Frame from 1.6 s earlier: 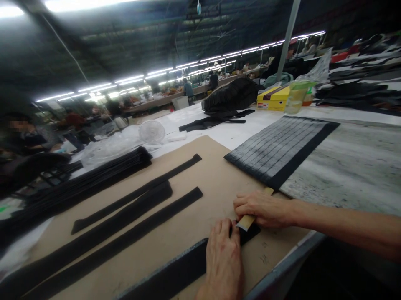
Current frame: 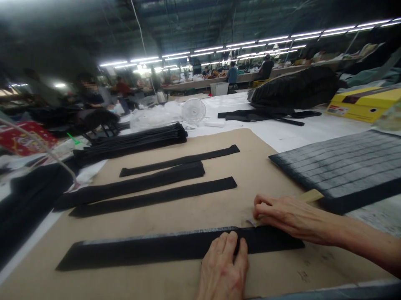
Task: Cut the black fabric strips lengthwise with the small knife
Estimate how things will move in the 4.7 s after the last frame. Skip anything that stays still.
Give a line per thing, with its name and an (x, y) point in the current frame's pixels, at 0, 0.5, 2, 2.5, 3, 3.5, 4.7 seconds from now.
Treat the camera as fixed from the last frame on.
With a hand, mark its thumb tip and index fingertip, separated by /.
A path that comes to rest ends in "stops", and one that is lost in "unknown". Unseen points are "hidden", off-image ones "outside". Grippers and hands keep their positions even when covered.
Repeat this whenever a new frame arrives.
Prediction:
small knife with tan handle: (285, 208) (269, 212) (236, 212) (225, 213) (215, 213) (203, 214) (177, 214)
black fabric strip with grey edge: (179, 247) (180, 246) (179, 246) (175, 246) (167, 247) (165, 249) (148, 252)
left hand: (238, 254)/(245, 240) (233, 256)/(245, 241) (217, 262)/(209, 241) (208, 266)/(199, 242) (192, 265)/(183, 242) (178, 266)/(173, 245) (127, 268)/(140, 248)
right hand: (261, 217)/(260, 222) (251, 224)/(254, 232) (219, 228)/(222, 237) (206, 231)/(205, 238) (195, 231)/(193, 239) (186, 231)/(180, 239) (158, 233)/(151, 240)

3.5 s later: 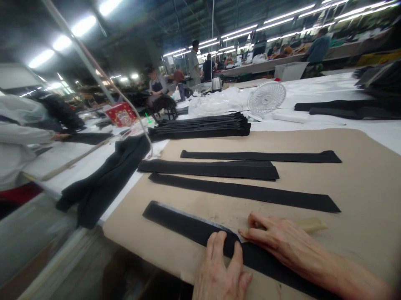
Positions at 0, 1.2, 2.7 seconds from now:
small knife with tan handle: (285, 230) (246, 215) (212, 202)
black fabric strip with grey edge: (229, 244) (212, 239) (187, 230)
left hand: (244, 269)/(238, 244) (194, 243)/(206, 231) (168, 225)/(168, 211)
right hand: (257, 239)/(247, 243) (221, 224)/(213, 227) (185, 212)/(180, 215)

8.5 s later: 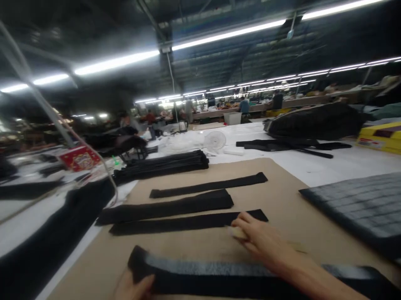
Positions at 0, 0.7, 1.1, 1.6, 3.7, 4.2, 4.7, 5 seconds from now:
small knife with tan handle: (244, 235) (225, 217) (220, 218) (213, 204) hidden hidden hidden (271, 264)
black fabric strip with grey edge: (244, 279) (233, 276) stops
long black fabric strip: (188, 223) (203, 223) (203, 221) (206, 214) (218, 196) (236, 222) (227, 280) (232, 282)
black fabric strip bundle: (188, 223) (198, 224) (198, 222) (197, 218) (114, 209) (125, 204) stops
left hand: (151, 268)/(146, 255) (200, 229)/(202, 219) (197, 218)/(200, 223) (199, 218)/(200, 212) (156, 190)/(154, 181) (193, 234)/(194, 222) (183, 270)/(172, 270) (189, 274)/(178, 275)
right hand: (241, 238)/(234, 233) (228, 218)/(223, 223) (217, 221)/(211, 219) (215, 216)/(217, 211) unknown

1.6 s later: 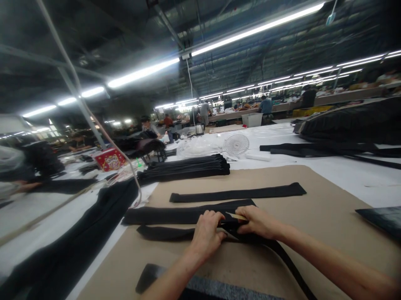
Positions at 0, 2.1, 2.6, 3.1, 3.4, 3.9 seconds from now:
small knife with tan handle: (239, 217) hidden hidden hidden outside outside
long black fabric strip: (231, 226) (245, 208) (279, 248) outside outside outside
black fabric strip bundle: (219, 229) (138, 211) (147, 206) stops
left hand: (223, 231)/(224, 224) (178, 196)/(176, 186) (228, 256)/(226, 240) (210, 292)/(197, 288) (217, 297)/(204, 295) outside/(208, 297)

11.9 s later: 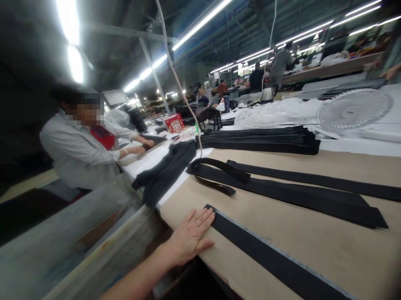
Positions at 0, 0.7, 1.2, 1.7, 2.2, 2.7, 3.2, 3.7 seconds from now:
long black fabric strip: (279, 260) outside outside outside outside outside outside outside
left hand: (215, 243)/(219, 216) outside outside unknown

